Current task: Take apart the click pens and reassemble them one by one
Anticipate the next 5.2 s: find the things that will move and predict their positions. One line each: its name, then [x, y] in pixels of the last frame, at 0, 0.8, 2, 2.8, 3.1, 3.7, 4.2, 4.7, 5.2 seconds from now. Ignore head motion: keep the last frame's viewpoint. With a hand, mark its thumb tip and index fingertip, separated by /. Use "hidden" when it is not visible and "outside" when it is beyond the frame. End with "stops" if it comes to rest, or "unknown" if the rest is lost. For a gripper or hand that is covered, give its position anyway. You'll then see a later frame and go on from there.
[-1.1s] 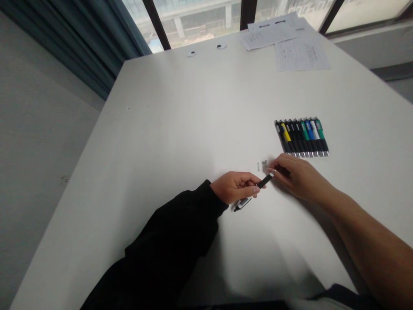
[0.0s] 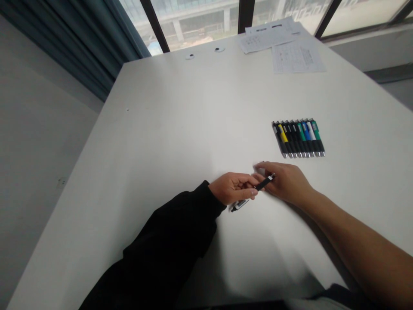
silver pen tip cone: [262, 162] [262, 162] [262, 162] [269, 168] [272, 170] [276, 172] [275, 174] [273, 176] [272, 180]
right hand: [258, 175]/[256, 169] [270, 167]/[271, 165] [270, 182]/[267, 177] [270, 169]/[269, 163] [269, 170]/[266, 169] [274, 177]/[274, 166] [271, 180]/[272, 169] [269, 183]/[268, 173] [268, 185]/[267, 181]

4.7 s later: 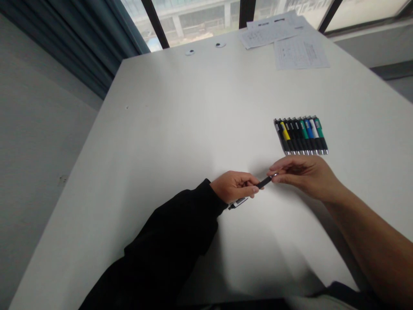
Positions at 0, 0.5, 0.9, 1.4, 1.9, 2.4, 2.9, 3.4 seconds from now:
white click pen with black grip: [250, 192] [250, 191] [252, 192] [252, 193] [257, 155] [243, 173] [245, 179] [242, 170]
silver pen tip cone: [276, 174] [274, 178] [275, 181] [268, 188] [260, 195] [251, 204] [250, 209] hidden
left hand: [263, 193]/[263, 190] [264, 193]/[262, 193] [264, 195]/[262, 193] [264, 196]/[260, 195] [242, 159]/[246, 152] [241, 160]/[237, 144] [246, 162]/[242, 152] [245, 156]/[233, 149]
right hand: [271, 181]/[270, 171] [270, 183]/[269, 179] [271, 174]/[283, 190] [270, 179]/[277, 188] [279, 152]/[282, 170] [249, 199]/[244, 206] [248, 202]/[247, 209] [249, 194]/[263, 204]

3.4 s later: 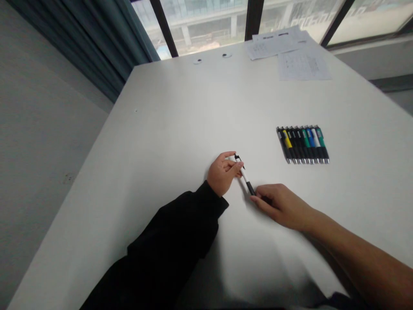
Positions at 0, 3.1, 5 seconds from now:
white click pen with black grip: [245, 176] [284, 149] [239, 147]
bunch of assorted click pens: [301, 145] [301, 145] [253, 145]
green click pen with black grip: [323, 144] [323, 144] [273, 146]
left hand: [248, 162]/[236, 154] [236, 222]/[251, 215] [276, 172]/[276, 144]
right hand: [250, 199]/[264, 210] [348, 199]/[340, 178] [267, 154]/[269, 147]

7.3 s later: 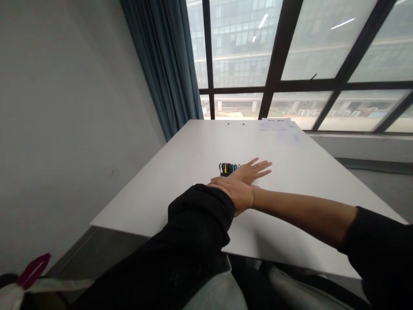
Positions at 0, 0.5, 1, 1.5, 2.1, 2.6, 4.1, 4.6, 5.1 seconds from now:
left hand: [260, 185]/[271, 172] [274, 204]/[283, 191] [268, 199]/[269, 190] [252, 227]/[254, 202] [243, 225]/[250, 196] [240, 223]/[243, 197] unknown
right hand: [218, 216]/[202, 190] [198, 263]/[184, 217] [216, 255]/[206, 226] [263, 220]/[255, 194] [258, 220]/[252, 191] [260, 222]/[253, 191] unknown

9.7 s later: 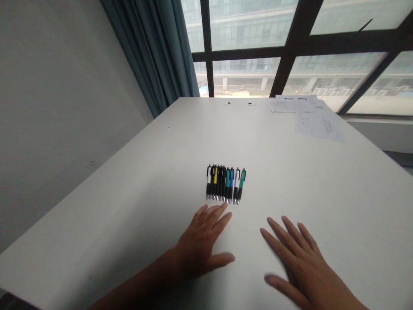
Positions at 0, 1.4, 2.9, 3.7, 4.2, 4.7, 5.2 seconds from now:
green click pen with black grip: [241, 185] [241, 185] [268, 222] [272, 217] stops
left hand: [232, 262]/[232, 216] [246, 212]/[242, 187] [253, 219]/[253, 215] [251, 213]/[248, 211] [250, 213]/[248, 215] [250, 213]/[247, 219] [249, 212]/[245, 221]
right hand: [271, 274]/[262, 232] [271, 273]/[263, 233] [300, 232]/[291, 222] [304, 229]/[299, 223] [305, 227]/[299, 224] [305, 225]/[298, 224] [304, 224]/[298, 228]

